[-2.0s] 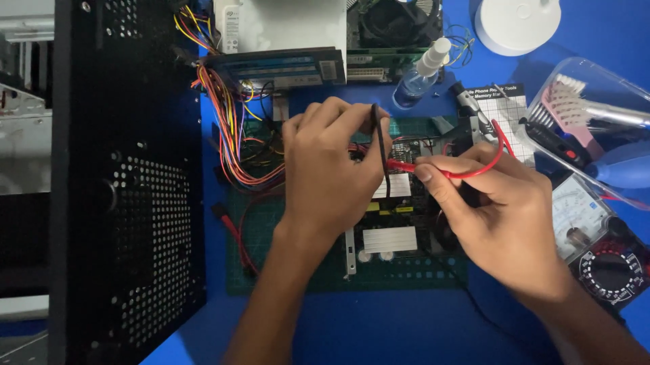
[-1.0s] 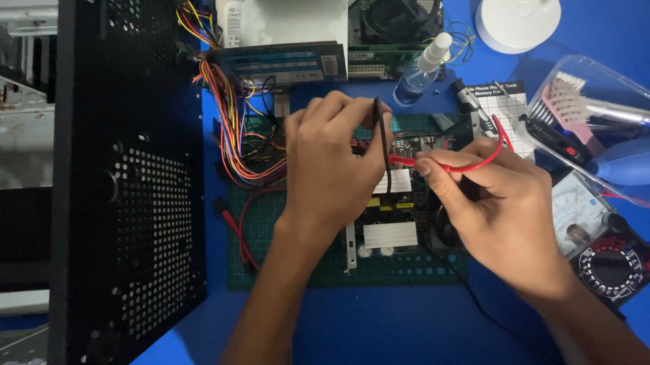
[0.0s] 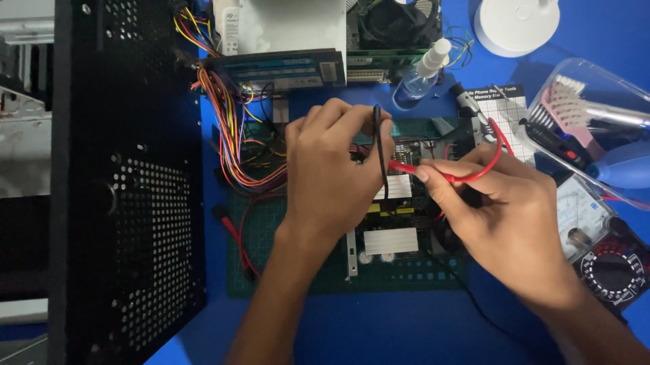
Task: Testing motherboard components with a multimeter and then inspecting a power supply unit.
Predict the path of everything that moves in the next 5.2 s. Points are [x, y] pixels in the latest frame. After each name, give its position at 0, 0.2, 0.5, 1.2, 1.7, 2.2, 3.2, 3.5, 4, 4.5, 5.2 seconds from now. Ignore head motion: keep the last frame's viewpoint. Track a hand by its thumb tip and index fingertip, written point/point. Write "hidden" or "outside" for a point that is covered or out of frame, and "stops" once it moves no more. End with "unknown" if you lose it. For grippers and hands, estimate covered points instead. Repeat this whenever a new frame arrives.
red multimeter probe: [418, 171] [417, 173] [417, 178] [417, 177] [422, 170] [417, 172] [415, 177] [417, 174] [442, 164] [447, 166] [448, 167]
black multimeter probe: [376, 122] [375, 122] [374, 121] [371, 123] [365, 122] [368, 122] [365, 121] [366, 121] [383, 129] [395, 144] [394, 144]
left hand: [387, 126]/[385, 130] [386, 123]/[381, 127] [384, 124]/[382, 125] [383, 125]/[382, 130] [378, 123]/[377, 129] [378, 124]/[378, 127] [377, 122]/[377, 125] [377, 122]/[379, 127] [394, 131]/[392, 127] [413, 145]/[409, 139] [413, 144]/[409, 141]
right hand: [428, 176]/[426, 163] [427, 176]/[425, 167] [422, 183]/[424, 176] [413, 184]/[416, 173] [421, 177]/[424, 163] [418, 179]/[421, 167] [418, 184]/[413, 178] [418, 180]/[416, 174] [442, 166]/[447, 166] stops

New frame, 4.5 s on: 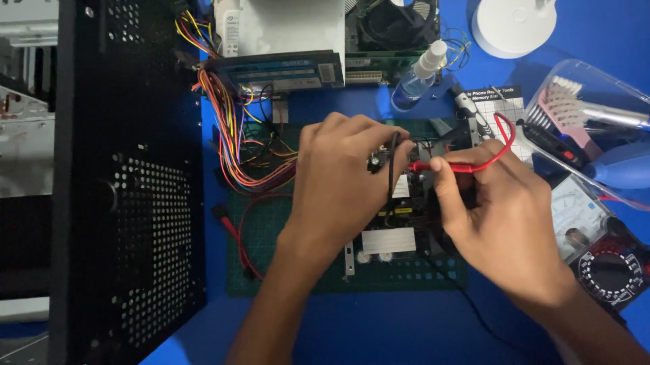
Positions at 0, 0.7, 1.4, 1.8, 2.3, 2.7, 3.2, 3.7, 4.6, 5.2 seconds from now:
red multimeter probe: [443, 166] [444, 167] [443, 167] [442, 165] [440, 166] [440, 167] [441, 166] [451, 167] [456, 171] [456, 172]
right hand: [440, 164]/[444, 167] [440, 164]/[443, 167] [440, 165]/[444, 168] [440, 164]/[442, 167] [438, 165]/[441, 168] [437, 166]/[441, 168] [438, 166]/[443, 166] [450, 161]/[453, 167] [451, 162]/[463, 169] [450, 162]/[459, 168]

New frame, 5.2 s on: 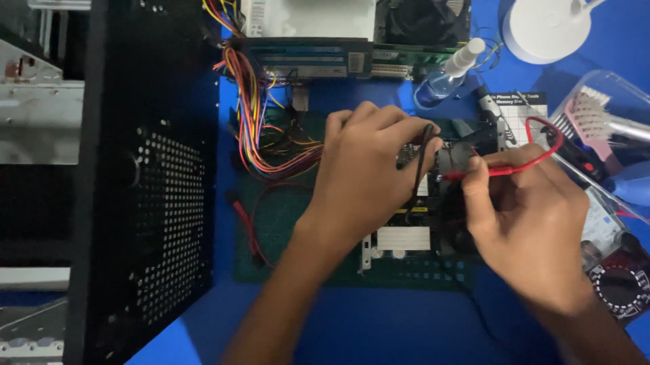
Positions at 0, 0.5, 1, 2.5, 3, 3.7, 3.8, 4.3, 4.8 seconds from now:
red multimeter probe: [480, 173] [478, 163] [481, 163] [464, 168] [463, 168] [466, 168] [470, 168] [464, 179] [463, 180]
black multimeter probe: [426, 139] [430, 138] [443, 153] [429, 154] [429, 152] [432, 153] [436, 154] [436, 160] [436, 160]
left hand: [437, 143]/[429, 135] [435, 144]/[430, 133] [450, 156]/[443, 146] [438, 152]/[437, 145] [439, 152]/[439, 139] [441, 154]/[436, 147] [445, 157]/[438, 153] [444, 168]/[437, 158] [442, 165]/[437, 155]
right hand: [476, 163]/[483, 170] [476, 156]/[478, 160] [473, 154]/[469, 155] [457, 165]/[456, 165] [455, 165]/[455, 163] [459, 163]/[460, 167] [462, 160]/[465, 173] [457, 164]/[466, 179] [458, 163]/[466, 180]

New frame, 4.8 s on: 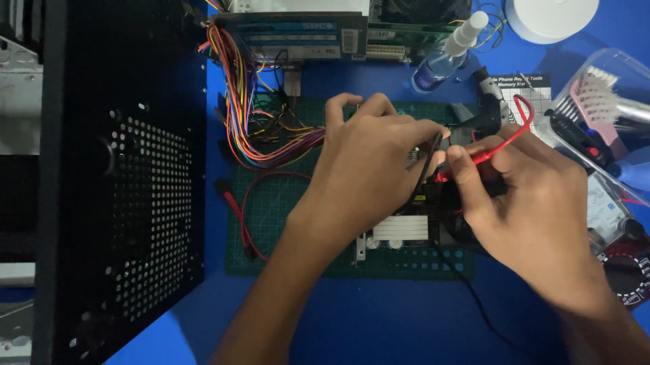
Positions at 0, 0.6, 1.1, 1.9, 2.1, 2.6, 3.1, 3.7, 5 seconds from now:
black multimeter probe: [435, 146] [431, 146] [434, 146] [432, 146] [433, 145] [432, 138] [431, 141] [430, 140] [447, 151]
left hand: [440, 151]/[435, 140] [441, 153]/[436, 141] [442, 151]/[435, 143] [440, 152]/[436, 139] [443, 154]/[436, 141] [440, 142]/[437, 134] [437, 148]/[433, 139] [438, 149]/[436, 136] [447, 156]/[435, 160]

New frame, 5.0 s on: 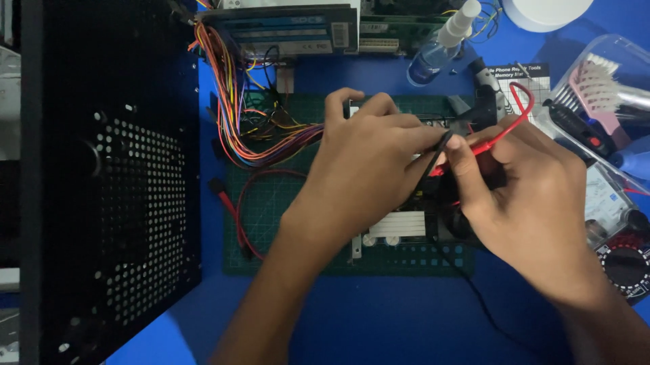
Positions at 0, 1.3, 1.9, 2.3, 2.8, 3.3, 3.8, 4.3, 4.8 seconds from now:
red multimeter probe: [462, 158] [459, 160] [461, 160] [461, 158] [466, 147] [471, 141] [465, 132] [467, 126] [460, 128]
black multimeter probe: [442, 144] [437, 142] [435, 143] [435, 143] [429, 132] [418, 125] stops
left hand: [442, 150]/[430, 154] [443, 153]/[429, 162] [444, 153]/[428, 161] [443, 153]/[430, 155] [440, 134]/[439, 124] [430, 124]/[444, 105] [431, 120]/[441, 102] [428, 123]/[432, 112] [424, 124]/[428, 113]
right hand: [457, 140]/[466, 160] [452, 143]/[461, 164] [451, 144]/[461, 163] [452, 143]/[460, 160] [455, 140]/[459, 149] [467, 135]/[464, 124] [466, 135]/[460, 124] [475, 128]/[470, 123] [469, 132]/[460, 123]

